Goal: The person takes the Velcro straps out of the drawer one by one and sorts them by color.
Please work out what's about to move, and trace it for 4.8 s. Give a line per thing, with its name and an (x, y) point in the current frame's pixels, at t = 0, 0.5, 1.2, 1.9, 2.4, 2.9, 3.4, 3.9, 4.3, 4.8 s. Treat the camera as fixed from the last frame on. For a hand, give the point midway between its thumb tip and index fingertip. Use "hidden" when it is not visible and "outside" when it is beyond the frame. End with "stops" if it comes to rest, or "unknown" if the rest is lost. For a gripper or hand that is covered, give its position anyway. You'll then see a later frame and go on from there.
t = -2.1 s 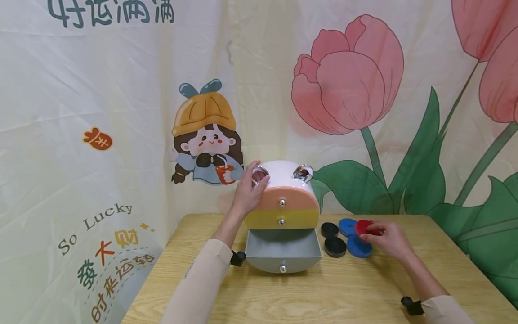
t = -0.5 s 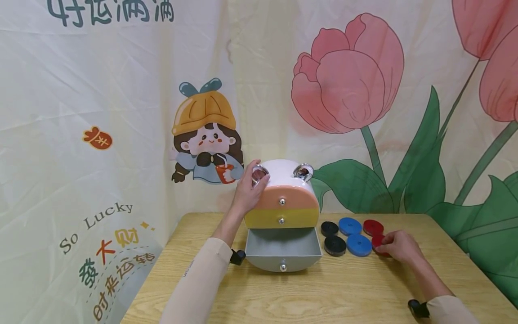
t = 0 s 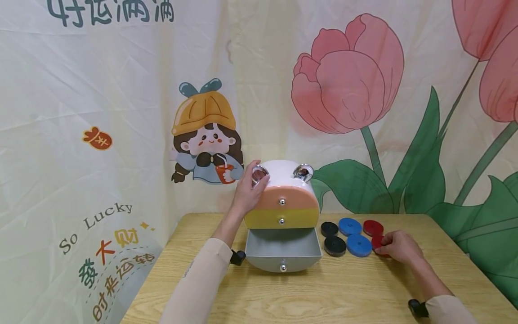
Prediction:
right hand: (364, 246) (360, 232) (335, 223) (311, 225) (302, 228) (290, 234) (284, 237) (278, 250) (273, 262) (269, 268)

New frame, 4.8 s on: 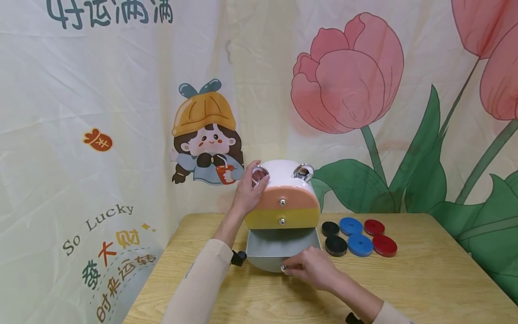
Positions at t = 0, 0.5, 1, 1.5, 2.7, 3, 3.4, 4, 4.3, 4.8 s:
gray plastic drawer: (283, 252) (283, 253) (283, 251) (283, 248) (282, 244) (283, 244) (282, 242) stops
right hand: (269, 268) (269, 267) (270, 265) (269, 260) (268, 250) (268, 250) (267, 248) (267, 245) stops

